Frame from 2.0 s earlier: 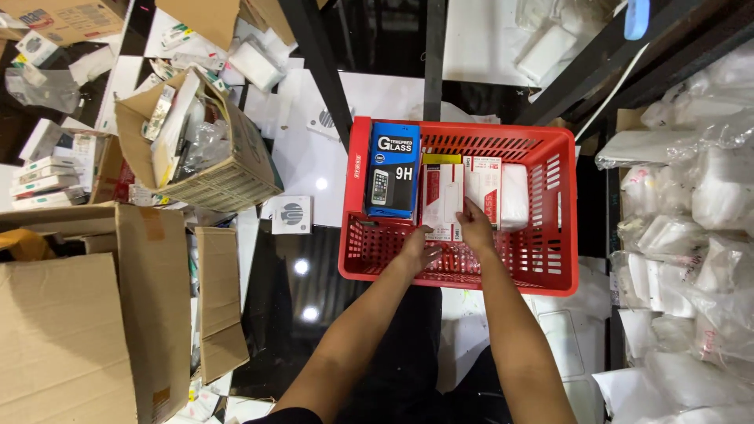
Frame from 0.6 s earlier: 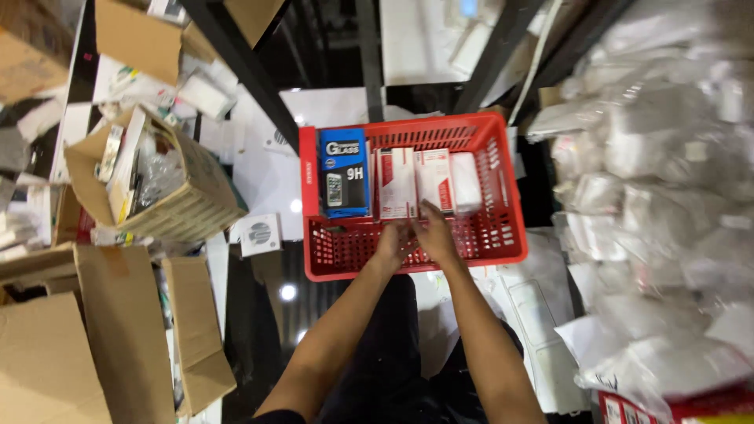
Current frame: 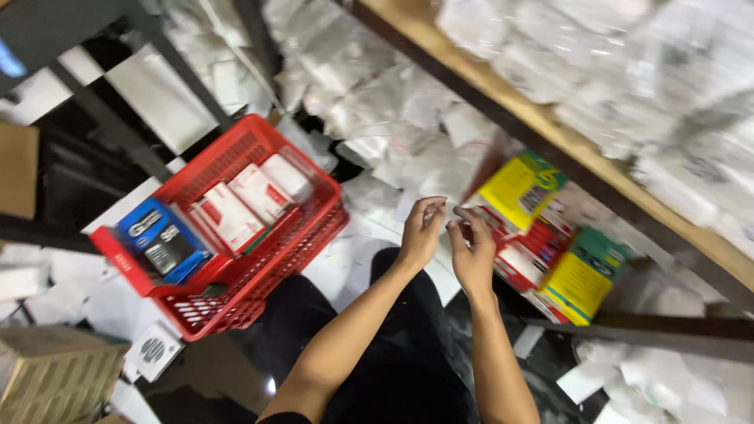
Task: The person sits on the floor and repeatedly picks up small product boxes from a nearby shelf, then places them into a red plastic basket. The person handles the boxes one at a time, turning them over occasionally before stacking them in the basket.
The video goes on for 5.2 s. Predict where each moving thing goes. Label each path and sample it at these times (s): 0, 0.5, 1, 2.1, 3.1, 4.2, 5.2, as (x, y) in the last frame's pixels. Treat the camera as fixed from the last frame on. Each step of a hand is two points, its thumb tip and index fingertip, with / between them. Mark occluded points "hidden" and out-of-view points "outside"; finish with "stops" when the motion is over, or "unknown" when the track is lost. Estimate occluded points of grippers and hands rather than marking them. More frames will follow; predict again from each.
yellow and green screen protector box: (522, 188) (535, 192) (485, 206) (294, 254) (256, 275) (270, 265) (247, 229)
left hand: (445, 212)/(445, 200) (510, 220)/(495, 183) (441, 221)/(439, 213) (282, 292)/(250, 266) (221, 292)/(223, 291) (230, 265)/(210, 257) (247, 258)/(253, 258)
right hand: (452, 226)/(455, 210) (520, 244)/(537, 222) (486, 285)/(506, 251) (302, 264)/(297, 228) (256, 270)/(254, 266) (278, 282)/(268, 257) (247, 240)/(248, 224)

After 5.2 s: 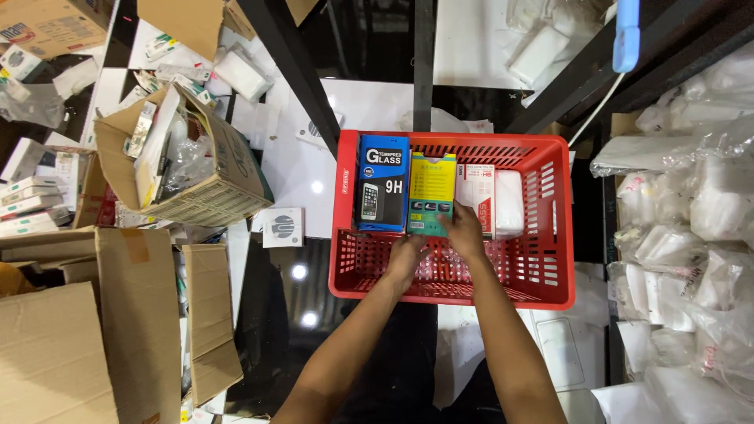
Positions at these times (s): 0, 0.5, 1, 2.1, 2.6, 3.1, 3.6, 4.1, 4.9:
yellow and green screen protector box: (431, 194) (428, 190) (433, 173) stops
red and white screen protector box: outside outside outside outside outside (571, 398) (482, 291) (472, 243) (458, 236)
left hand: (425, 236)/(422, 234) (425, 237)/(420, 227) (462, 252)/(459, 233) outside outside outside/(578, 373) (466, 313)/(464, 277) (464, 287)/(456, 254) (443, 243)/(444, 252)
right hand: (437, 218)/(447, 201) (431, 237)/(449, 198) (491, 273)/(511, 249) outside outside (539, 380)/(571, 358) (473, 310)/(488, 283) (469, 284)/(490, 260) (483, 271)/(484, 247)

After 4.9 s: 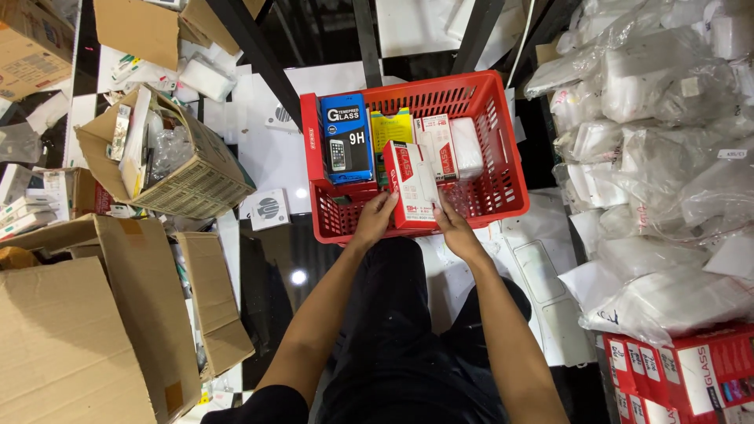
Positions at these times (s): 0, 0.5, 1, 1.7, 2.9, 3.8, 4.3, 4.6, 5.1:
red and white screen protector box: (411, 185) (407, 185) (385, 154) (397, 161) (395, 132) stops
red and white screen protector box: (712, 376) (712, 376) (712, 376) (712, 376) (712, 376) (712, 376) (725, 384) (696, 385) (568, 331)
left hand: (398, 192)/(402, 202) (421, 219)/(405, 205) (405, 208)/(401, 204) (396, 202)/(387, 196) (384, 198)/(380, 191) (678, 384)/(692, 350) (667, 380)/(659, 365) (649, 384)/(642, 364) (543, 257)/(567, 263)
right hand: (433, 208)/(435, 190) (412, 222)/(423, 192) (402, 181)/(409, 164) (413, 185)/(423, 170) (402, 192)/(416, 167) (698, 405)/(734, 421) outside outside (650, 394)/(613, 376)

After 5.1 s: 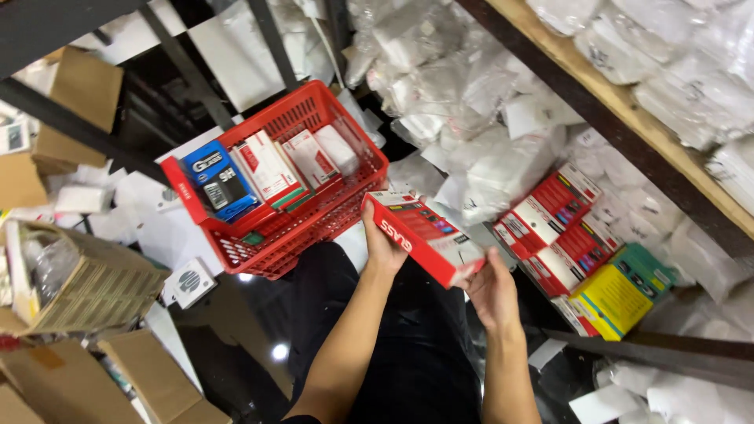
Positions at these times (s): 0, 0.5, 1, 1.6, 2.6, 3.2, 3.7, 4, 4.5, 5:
red and white screen protector box: (424, 237) (396, 185) (338, 189) (282, 196) (254, 168) (250, 163) stops
red and white screen protector box: (550, 210) (550, 210) (550, 210) (550, 210) (550, 210) (550, 210) (550, 210) (550, 210) (535, 217) (493, 249)
left hand: (361, 189)/(396, 187) (342, 215)/(357, 211) (323, 226)/(318, 207) (284, 228)/(281, 228) (218, 199)/(248, 196) (256, 201)/(270, 198) (418, 196)/(424, 183) (503, 239)/(501, 227) (507, 228)/(490, 224) (472, 245)/(476, 226)
right hand: (499, 249)/(472, 252) (405, 194)/(410, 183) (368, 228)/(363, 215) (310, 212)/(310, 195) (274, 199)/(272, 169) (285, 205)/(286, 180) (413, 211)/(424, 194) (510, 240)/(542, 231) (496, 259)/(538, 248) (505, 261)/(516, 238)

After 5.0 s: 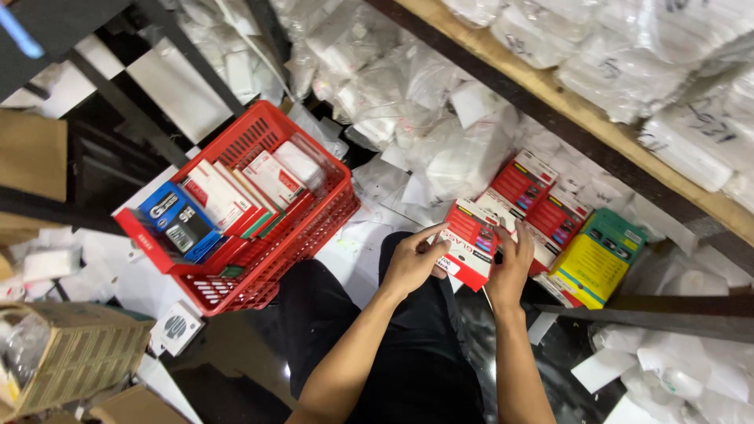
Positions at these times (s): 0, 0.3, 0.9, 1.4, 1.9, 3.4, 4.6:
red and white screen protector box: (472, 241) (435, 242) (325, 216) (250, 232) (224, 220) (204, 193) (204, 193)
red and white screen protector box: (516, 191) (516, 191) (516, 191) (516, 191) (516, 191) (516, 191) (486, 239)
left hand: (448, 245)/(449, 224) (376, 251)/(373, 213) (312, 247)/(312, 234) (245, 263)/(260, 262) (228, 253)/(237, 258) (366, 207)/(359, 196) (446, 229)/(448, 227)
right hand: (486, 251)/(492, 227) (439, 255)/(439, 237) (348, 255)/(351, 224) (275, 244)/(276, 228) (246, 253)/(246, 216) (405, 220)/(408, 209) (493, 274)/(524, 248)

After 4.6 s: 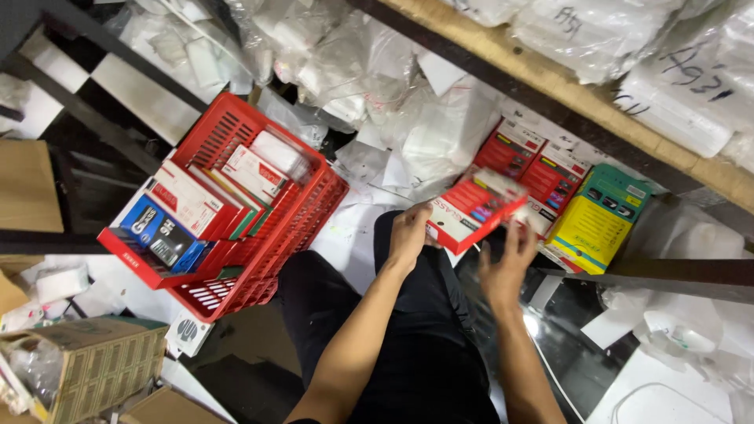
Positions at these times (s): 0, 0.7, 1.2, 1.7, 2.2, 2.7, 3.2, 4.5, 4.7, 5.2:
red and white screen protector box: (474, 210) (358, 208) (357, 222) (315, 214) (283, 229) (244, 202) (235, 206) (247, 173) stops
left hand: (429, 207)/(432, 204) (337, 248)/(342, 237) (336, 268)/(328, 254) (273, 262)/(305, 239) (278, 260)/(285, 249) (252, 240)/(258, 236) (256, 233)/(266, 240) (364, 205)/(362, 188) (446, 213)/(448, 204) (469, 181)/(457, 195)
right hand: (483, 246)/(510, 216) (379, 246)/(382, 226) (367, 260)/(369, 241) (354, 256)/(353, 232) (318, 258)/(316, 238) (268, 210)/(273, 200) (255, 214)/(253, 202) (378, 213)/(379, 197) (441, 226)/(447, 210) (468, 224)/(478, 215)

